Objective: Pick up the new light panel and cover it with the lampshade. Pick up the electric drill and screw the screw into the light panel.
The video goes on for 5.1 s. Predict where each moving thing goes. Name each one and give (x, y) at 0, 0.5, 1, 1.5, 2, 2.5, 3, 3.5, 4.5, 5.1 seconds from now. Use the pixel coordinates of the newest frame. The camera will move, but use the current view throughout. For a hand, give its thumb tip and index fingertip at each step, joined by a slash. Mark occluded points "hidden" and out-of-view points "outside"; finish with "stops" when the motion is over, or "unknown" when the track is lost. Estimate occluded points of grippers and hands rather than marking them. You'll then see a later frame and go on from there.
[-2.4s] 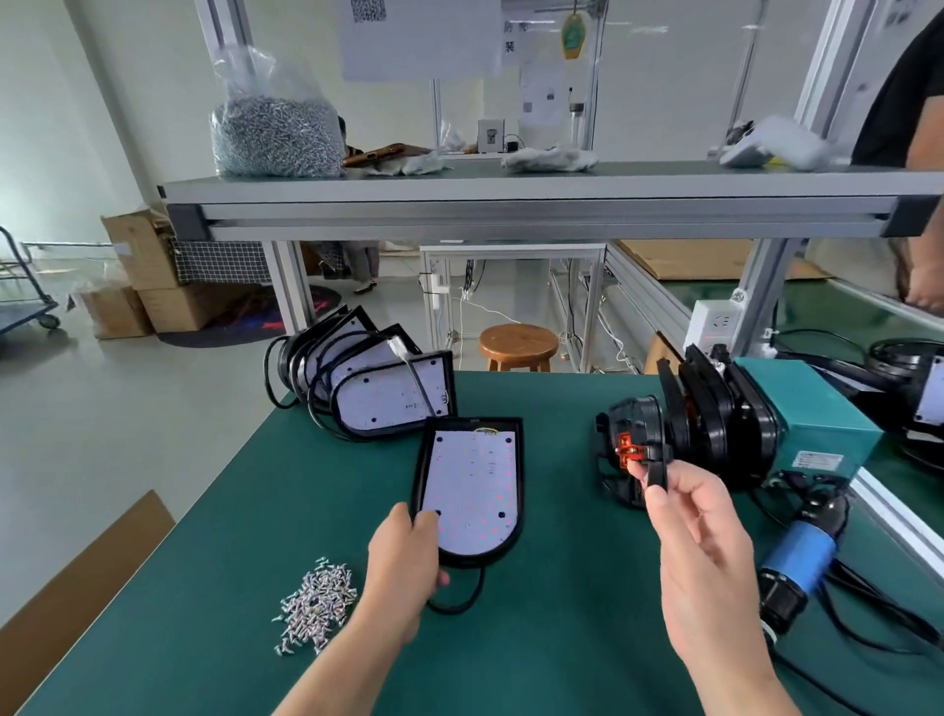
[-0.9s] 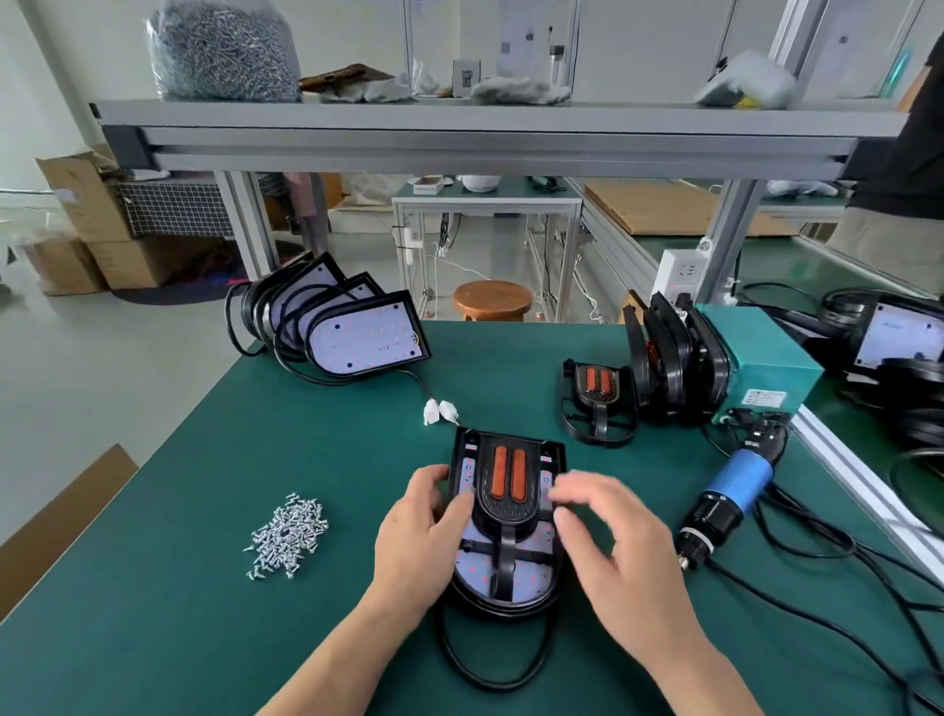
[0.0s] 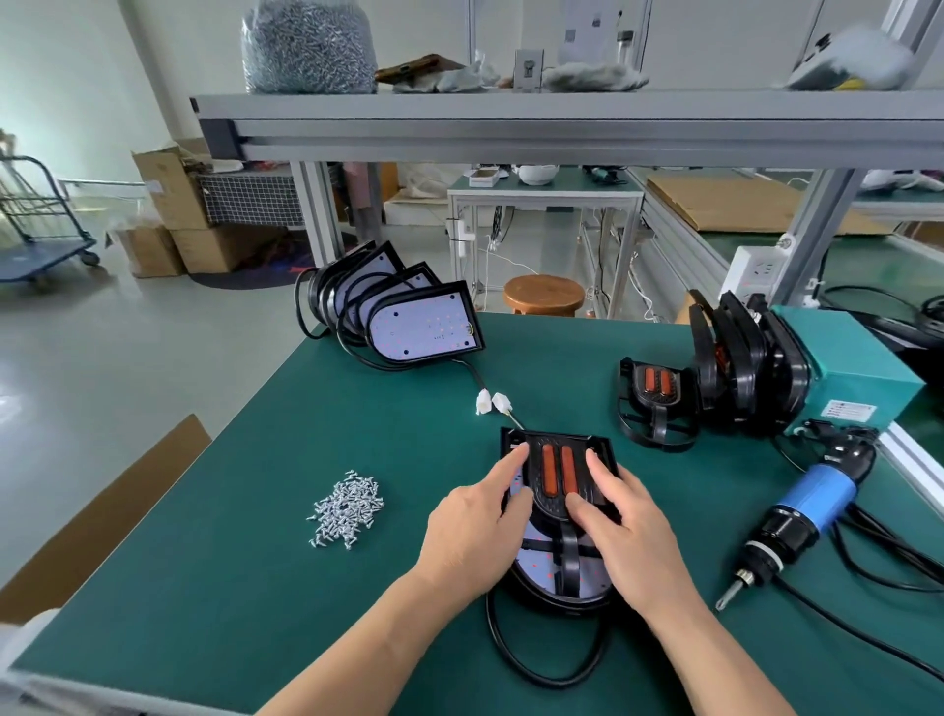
black lampshade with two orange strips: (559, 497) (562, 499) (564, 500) (585, 505) (585, 505) (585, 505) (585, 505) (585, 505) (585, 505) (570, 498)
blue and black electric screwdriver: (811, 505) (811, 505) (811, 505) (811, 505) (805, 498) (860, 526) (837, 437) (822, 430) (806, 436) (749, 337)
small silver screw: hidden hidden hidden hidden hidden hidden (590, 484) (588, 479) (585, 488) (619, 443)
left hand: (525, 483)/(525, 430) (358, 456)/(332, 436) (437, 469)/(412, 426) (422, 452)/(422, 452) (422, 445)/(422, 455) (527, 468)/(535, 463) (578, 490)/(593, 462) (583, 486)/(594, 450) (575, 493)/(596, 458) (570, 480)/(526, 454)
right hand: (572, 492)/(587, 447) (570, 492)/(588, 447) (571, 495)/(589, 448) (661, 482)/(681, 438) (780, 479)/(861, 485) (913, 464)/(871, 479) (846, 363)/(834, 382) (823, 354)/(800, 368) (801, 372)/(805, 385) (732, 285)/(736, 301)

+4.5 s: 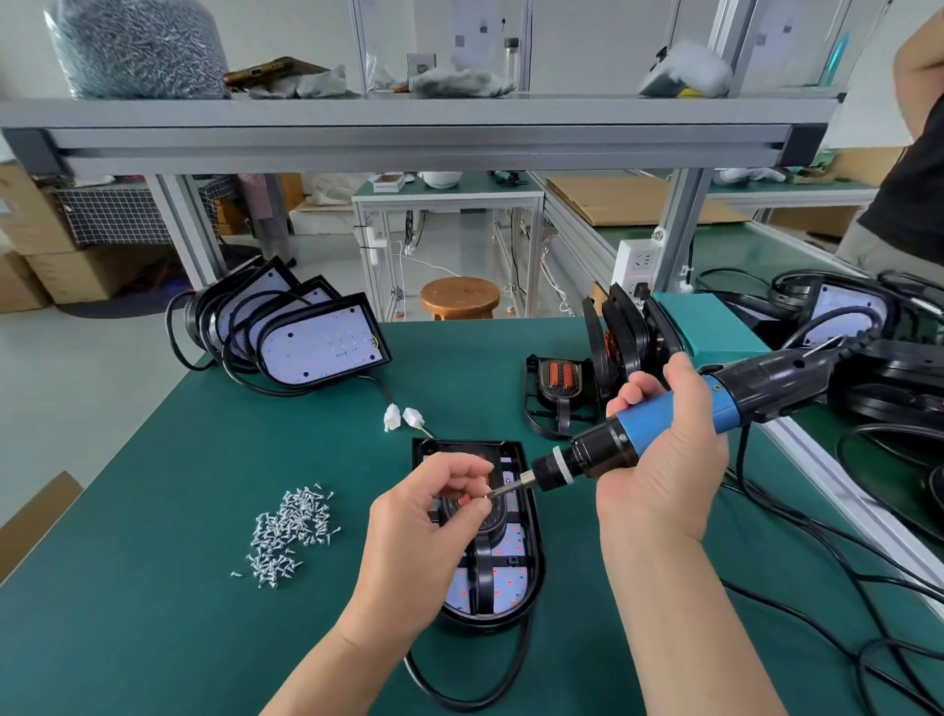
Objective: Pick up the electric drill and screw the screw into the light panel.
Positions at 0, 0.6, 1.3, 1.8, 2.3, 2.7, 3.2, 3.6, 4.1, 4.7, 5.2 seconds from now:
blue and black electric screwdriver: (671, 418) (616, 330) (577, 327) (559, 323) (592, 345) (653, 386) (674, 437) (673, 446) (689, 452) stops
small silver screw: (485, 496) (516, 445) (508, 459) (509, 460) hidden hidden hidden hidden hidden hidden hidden
left hand: (479, 502)/(492, 465) (479, 486)/(435, 467) (478, 481)/(440, 457) (480, 480)/(444, 455) (487, 482)/(449, 461) (368, 473)/(364, 478) (339, 512)/(334, 513) (388, 500)/(377, 495) (467, 529)/(475, 485) (480, 535)/(491, 490) (476, 532)/(498, 489)
right hand: (662, 358)/(668, 370) (599, 282)/(605, 296) (545, 297)/(552, 315) (520, 317)/(533, 328) (554, 323)/(565, 318) (641, 330)/(657, 339) (668, 377)/(683, 390) (669, 381)/(679, 399) (689, 383)/(686, 406) (675, 387)/(675, 408) (683, 383)/(677, 406)

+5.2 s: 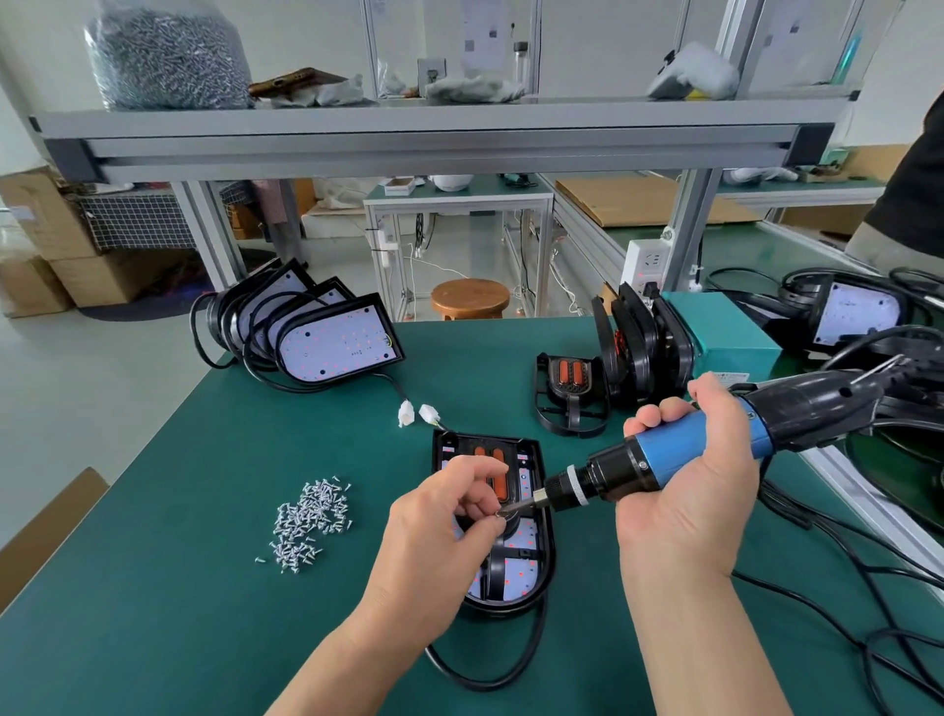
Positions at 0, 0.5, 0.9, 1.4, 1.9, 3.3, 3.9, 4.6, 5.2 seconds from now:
blue and black electric screwdriver: (693, 443) (683, 435) (674, 428) (687, 406) (634, 399) (620, 406) (631, 467) stops
small silver screw: (499, 512) (500, 516) (497, 517) (537, 515) (537, 535) (531, 546) hidden hidden hidden
left hand: (490, 521)/(512, 478) (483, 522)/(516, 488) (482, 525)/(511, 455) (478, 514)/(446, 443) (489, 497)/(442, 469) (492, 498)/(453, 491) (465, 464)/(445, 486) (355, 511)/(348, 509) (370, 490)/(374, 499)
right hand: (691, 376)/(686, 399) (672, 370)/(686, 389) (662, 371)/(675, 388) (669, 350)/(678, 372) (598, 355)/(612, 370) (575, 372)/(591, 382) (638, 411)/(629, 426) (645, 415)/(628, 429) (648, 415)/(631, 430)

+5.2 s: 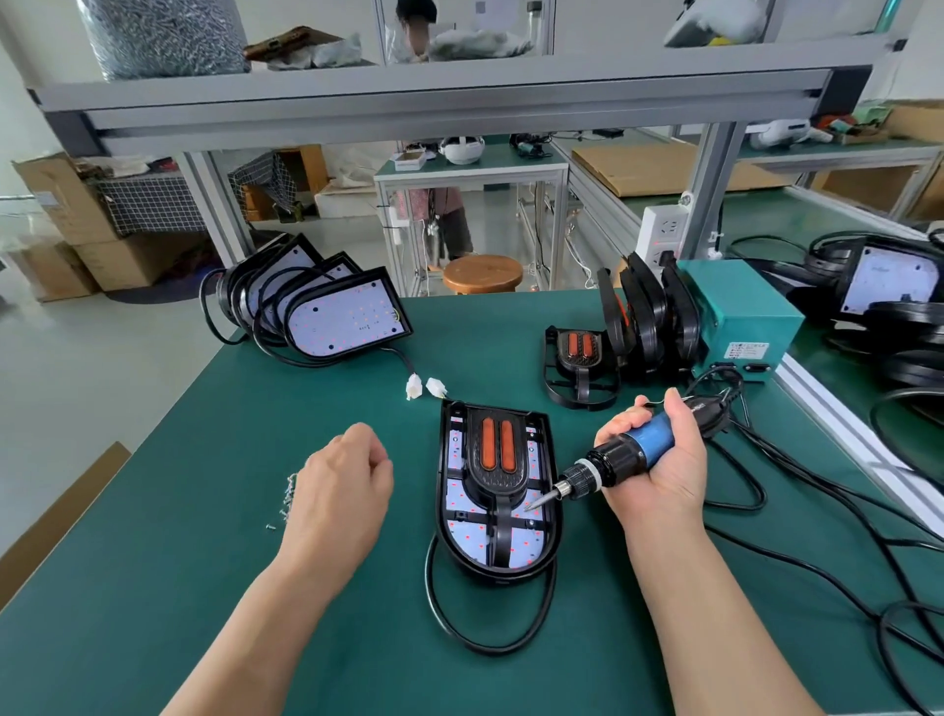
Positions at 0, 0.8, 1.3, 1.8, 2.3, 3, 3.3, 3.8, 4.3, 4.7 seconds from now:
blue and black electric screwdriver: (646, 441) (653, 443) (654, 444) (654, 444) (650, 441) (582, 347) (542, 351) (536, 349) (531, 353) (522, 353)
small silver screw: hidden (529, 494) (530, 492) (529, 495) (516, 503) (472, 497) (457, 501) (455, 503) (453, 505) (449, 508)
left hand: (375, 460)/(379, 468) (513, 499)/(532, 472) (516, 502)/(530, 474) (516, 502)/(530, 476) (517, 508)/(531, 481) (473, 446)/(457, 472) (474, 445)/(447, 472) stops
right hand: (659, 385)/(641, 400) (668, 388)/(650, 404) (668, 389)/(652, 404) (662, 389)/(651, 404) (654, 387)/(647, 405) (546, 304)/(561, 327) (503, 309)/(521, 330) (493, 313)/(506, 330) (486, 313)/(502, 331) (476, 319)/(490, 335)

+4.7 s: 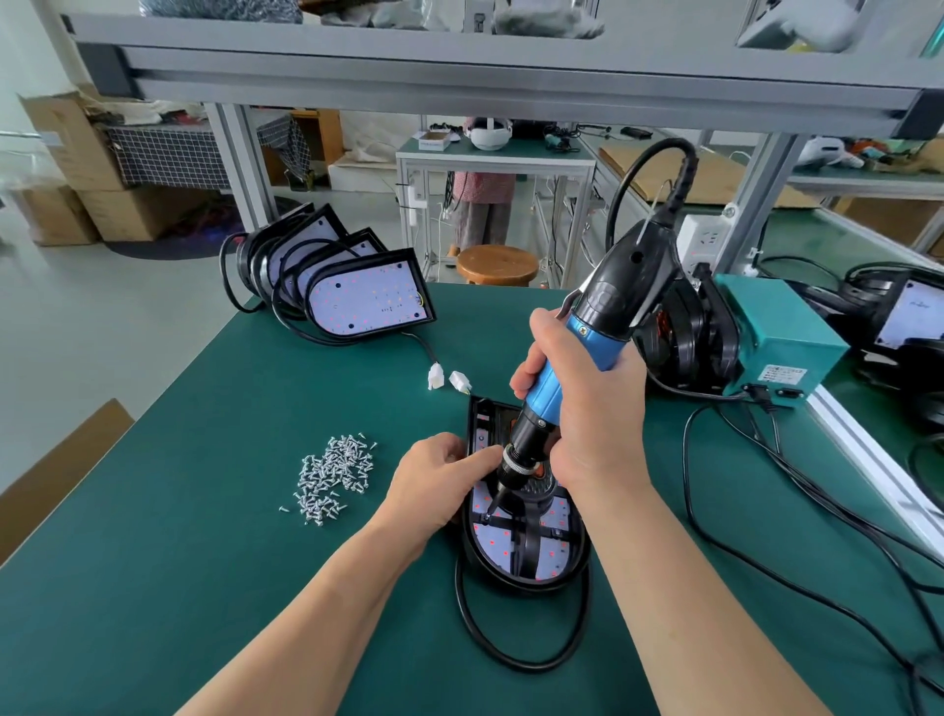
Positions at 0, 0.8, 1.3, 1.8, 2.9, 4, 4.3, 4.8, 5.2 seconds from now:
black lampshade with two orange strips: (533, 484) (529, 490) (534, 487) (521, 479) (540, 457) stops
blue and black electric screwdriver: (578, 359) (558, 356) (559, 366) (587, 358) (671, 438) (673, 438) (672, 436) (689, 438) (687, 437)
left hand: (502, 448)/(465, 467) (496, 457)/(458, 466) (500, 457)/(469, 470) (514, 447)/(480, 473) (376, 433)/(371, 433) (358, 428)/(365, 433) (408, 409)/(414, 417) (544, 489)/(567, 471) (550, 489)/(570, 472)
right hand: (533, 318)/(545, 336) (499, 342)/(525, 355) (502, 348)/(510, 334) (524, 338)/(539, 332) (693, 378)/(669, 388) (692, 382)/(670, 392) (691, 380)/(668, 391) (716, 384)/(688, 392) (711, 385)/(687, 392)

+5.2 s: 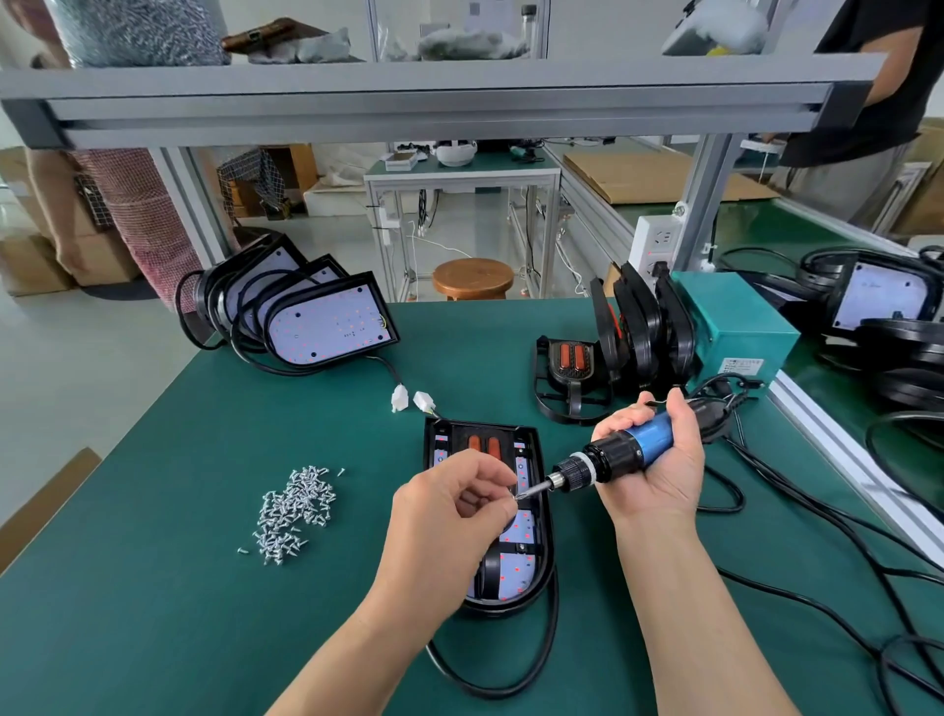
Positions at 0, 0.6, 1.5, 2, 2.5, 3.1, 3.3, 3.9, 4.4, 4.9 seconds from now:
black lampshade with two orange strips: (487, 458) (487, 458) (487, 458) (487, 458) (487, 458) (457, 474) (461, 474) (468, 476) (470, 480) (471, 486)
blue and black electric screwdriver: (646, 438) (644, 439) (656, 418) (619, 379) (601, 318) (522, 292) (521, 298) (501, 299) (468, 300) (666, 298)
small silver screw: (515, 497) (512, 497) (507, 470) (470, 457) (461, 425) (442, 428) (442, 429) (436, 428) hidden hidden
left hand: (506, 505)/(520, 487) (502, 503)/(519, 492) (466, 472)/(452, 450) (456, 456)/(469, 479) (446, 444)/(417, 436) (483, 458)/(444, 420) (483, 459)/(449, 426) (483, 464)/(459, 433) (481, 467)/(465, 440) (480, 462)/(459, 434)
right hand: (664, 384)/(642, 393) (659, 386)/(640, 396) (668, 359)/(656, 374) (627, 318)/(619, 335) (585, 265)/(589, 283) (487, 252)/(503, 271) (488, 256)/(504, 275) (460, 275)/(475, 292) (418, 293)/(427, 291) (623, 248)/(646, 269)

